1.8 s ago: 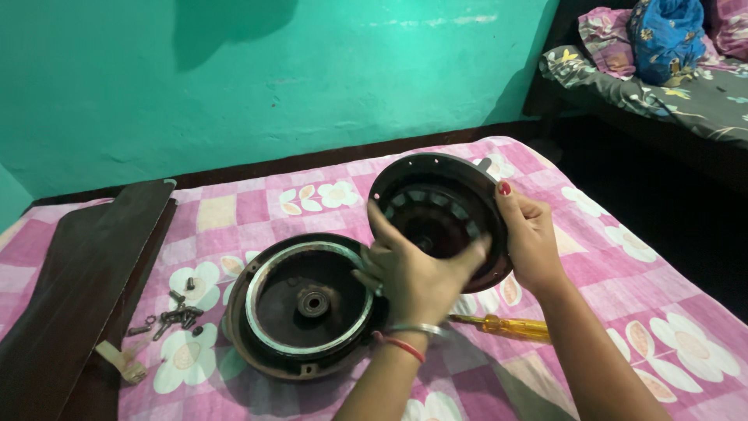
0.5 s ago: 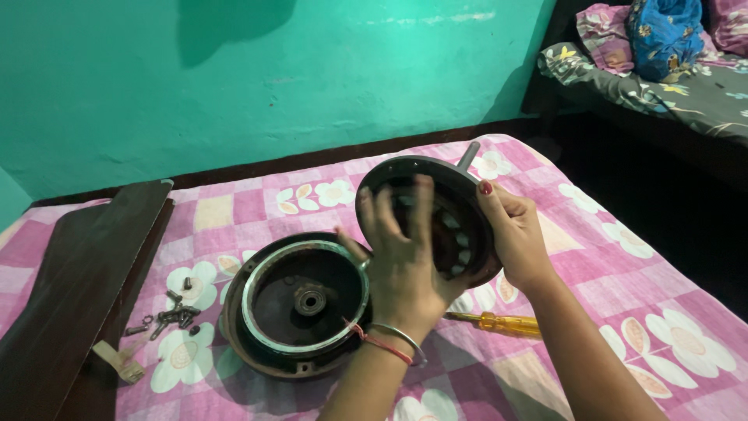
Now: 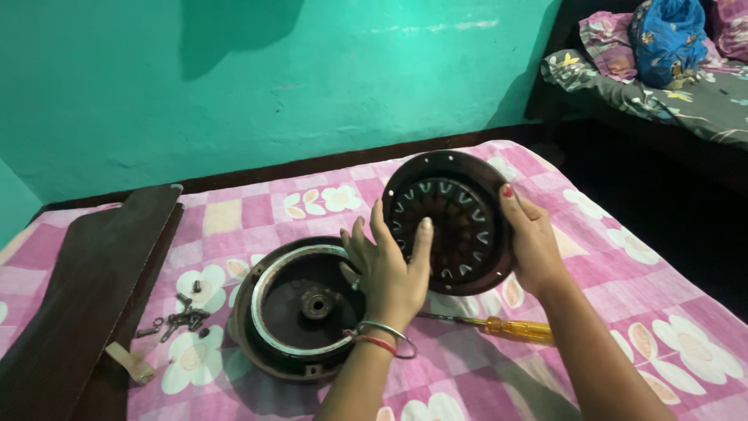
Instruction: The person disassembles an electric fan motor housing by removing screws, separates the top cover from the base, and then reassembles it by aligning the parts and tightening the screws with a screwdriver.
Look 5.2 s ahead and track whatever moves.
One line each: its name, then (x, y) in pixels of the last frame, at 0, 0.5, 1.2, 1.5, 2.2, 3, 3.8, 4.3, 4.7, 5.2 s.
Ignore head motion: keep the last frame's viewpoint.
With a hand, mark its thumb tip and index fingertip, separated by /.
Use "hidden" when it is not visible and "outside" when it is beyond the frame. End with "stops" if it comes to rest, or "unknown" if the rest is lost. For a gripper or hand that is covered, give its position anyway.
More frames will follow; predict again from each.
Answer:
dark fan motor cover with rod: (450, 222) (458, 222) (456, 217) (454, 227) (438, 241) (419, 241) (326, 285) (300, 296) (303, 298) (310, 299)
left hand: (431, 228)/(378, 202) (402, 247)/(382, 228) (384, 279)/(382, 239) (267, 285)/(253, 262) (229, 316)/(236, 295) (238, 321)/(243, 298) (206, 292)/(229, 266) (176, 302)/(212, 270) (189, 300)/(216, 273) (307, 392)/(209, 268)
right hand: (507, 187)/(481, 196) (476, 231)/(457, 223) (467, 207)/(455, 207) (467, 211)/(460, 219) (487, 185)/(483, 210) (501, 135)/(489, 191) (351, 213)/(361, 243) (283, 235)/(300, 249) (294, 226)/(305, 244) (297, 241)/(313, 257)

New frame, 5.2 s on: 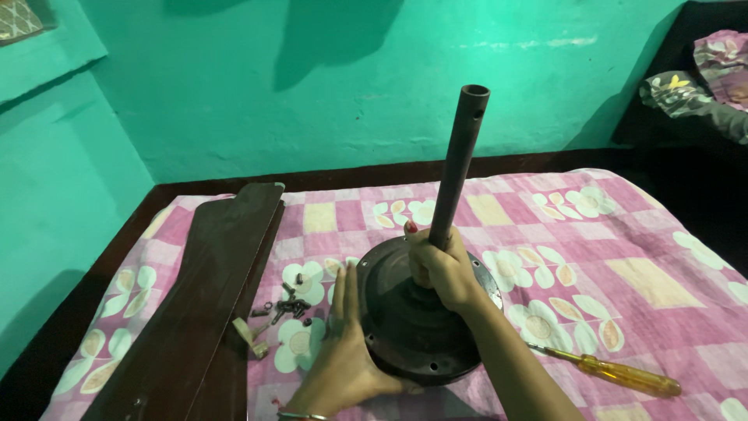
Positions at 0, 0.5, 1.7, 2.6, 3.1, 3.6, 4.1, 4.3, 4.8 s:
yellow-handled screwdriver: (608, 370) (608, 370) (608, 370) (608, 370) (608, 370) (608, 370) (608, 370) (608, 370) (611, 338)
left hand: (418, 391)/(342, 260) (425, 380)/(320, 277) (425, 378)/(325, 271) (428, 388)/(332, 277) (427, 386)/(335, 277) (425, 387)/(347, 283) (457, 390)/(357, 308) (456, 389)/(358, 306) (465, 391)/(424, 320)
right hand: (418, 247)/(433, 265) (418, 233)/(426, 255) (419, 245)/(436, 263) (454, 386)/(464, 260) (445, 382)/(462, 277) (441, 388)/(459, 280) (472, 396)/(459, 282) (508, 379)/(502, 286) (623, 289)/(607, 283)

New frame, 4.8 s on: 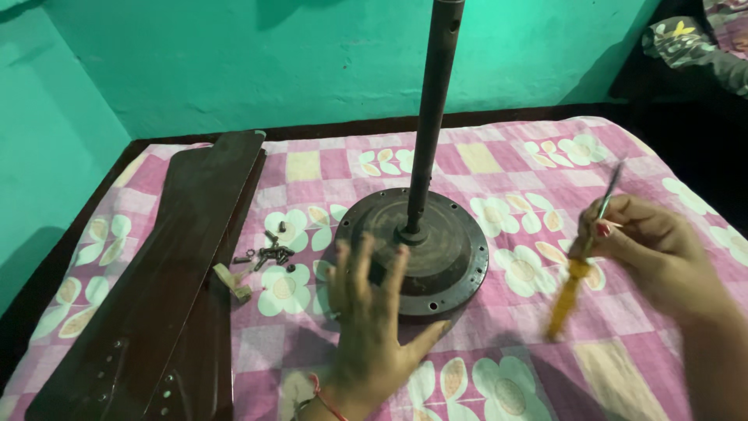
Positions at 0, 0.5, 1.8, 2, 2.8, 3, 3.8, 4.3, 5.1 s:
yellow-handled screwdriver: (580, 267) (348, 314) (473, 217) (481, 234) (467, 218) (446, 217) (280, 301) stops
left hand: (439, 327)/(396, 257) (389, 300)/(381, 279) (475, 250)/(465, 140) (478, 244)/(476, 176) (478, 238)/(482, 162) (472, 230)/(462, 138) (288, 237)/(280, 227) (229, 241)/(233, 237) (236, 250)/(240, 244)
right hand: (597, 227)/(583, 222) (447, 289)/(442, 282) (428, 323)/(471, 221) (429, 323)/(478, 219) (427, 329)/(467, 235) (426, 331)/(436, 286) (432, 327)/(429, 304) (438, 313)/(439, 299) (264, 246)/(253, 241)

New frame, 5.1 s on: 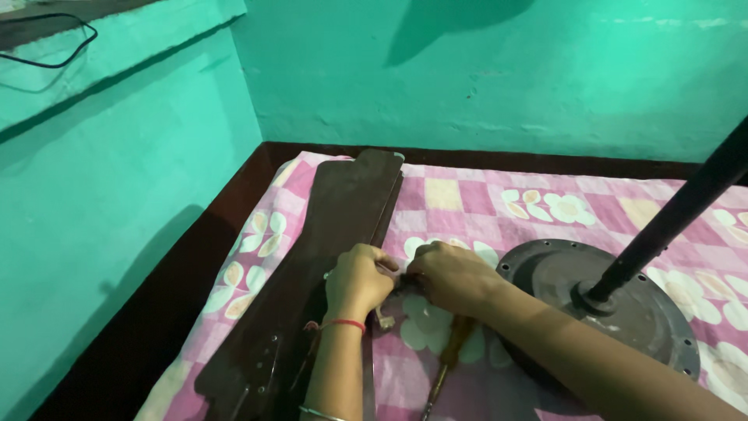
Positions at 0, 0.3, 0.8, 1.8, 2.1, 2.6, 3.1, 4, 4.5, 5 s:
left hand: (390, 278)/(393, 272) (397, 282)/(398, 276) (401, 278)/(400, 273) (491, 290)/(489, 287) (604, 371)/(597, 365) (640, 406)/(632, 401) (629, 401)/(620, 392) outside/(641, 405) outside/(642, 400) (442, 281)/(437, 265)
right hand: (423, 282)/(410, 273) (460, 290)/(449, 280) (438, 300)/(434, 287) (590, 360)/(568, 329) (638, 417)/(617, 330) outside/(626, 337) outside/(629, 339) outside/(627, 341) outside/(630, 342) (629, 328)/(637, 278)

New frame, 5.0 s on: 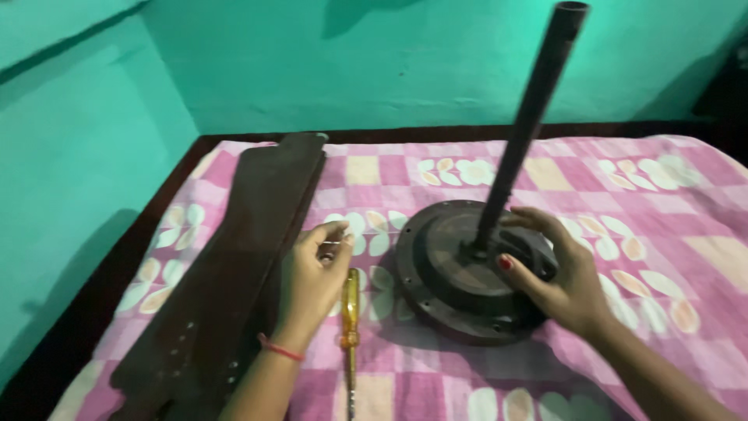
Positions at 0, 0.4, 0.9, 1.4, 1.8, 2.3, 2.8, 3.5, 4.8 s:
yellow-handled screwdriver: (349, 325) (349, 325) (349, 325) (349, 325) (349, 325) (349, 325) (349, 325) (349, 325) (454, 269)
small dark screw: hidden hidden hidden hidden hidden (491, 307) (513, 322) (506, 330) (507, 325)
left hand: (347, 243)/(343, 230) (310, 251)/(324, 236) (298, 261)/(314, 264) (318, 260)/(326, 252) (345, 242)/(350, 231) (491, 314)/(488, 297) (511, 329)/(509, 313) (447, 282)/(442, 274) (470, 302)/(473, 209)
right hand: (502, 263)/(512, 220) (451, 237)/(451, 203) (451, 231)/(446, 205) (451, 231)/(447, 204) (463, 235)/(458, 208) (512, 267)/(500, 230) (521, 276)/(506, 236) (520, 275)/(506, 237) (520, 343)/(498, 315)

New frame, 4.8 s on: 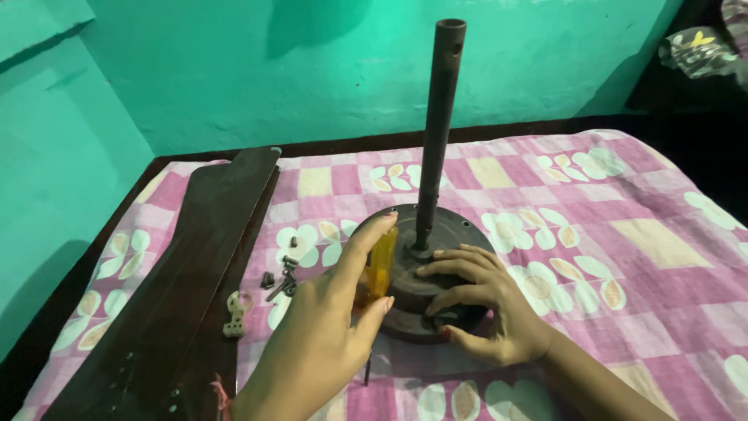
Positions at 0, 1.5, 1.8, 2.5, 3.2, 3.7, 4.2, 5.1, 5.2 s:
yellow-handled screwdriver: (379, 275) (452, 210) (451, 210) (462, 205) (460, 206) (479, 208) (476, 204) (476, 215) (474, 214)
left hand: (392, 306)/(387, 216) (484, 231)/(458, 124) (482, 233)/(459, 126) (481, 227)/(467, 125) (478, 229)/(457, 133) (487, 229)/(486, 131) (486, 221)/(480, 137) (488, 234)/(490, 141) (486, 227)/(486, 133)
right hand: (452, 340)/(432, 315) (452, 341)/(449, 317) (452, 342)/(448, 317) (449, 341)/(434, 310) (454, 338)/(438, 307) (456, 338)/(441, 276) (456, 337)/(440, 282) (458, 341)/(442, 306) (460, 341)/(445, 289)

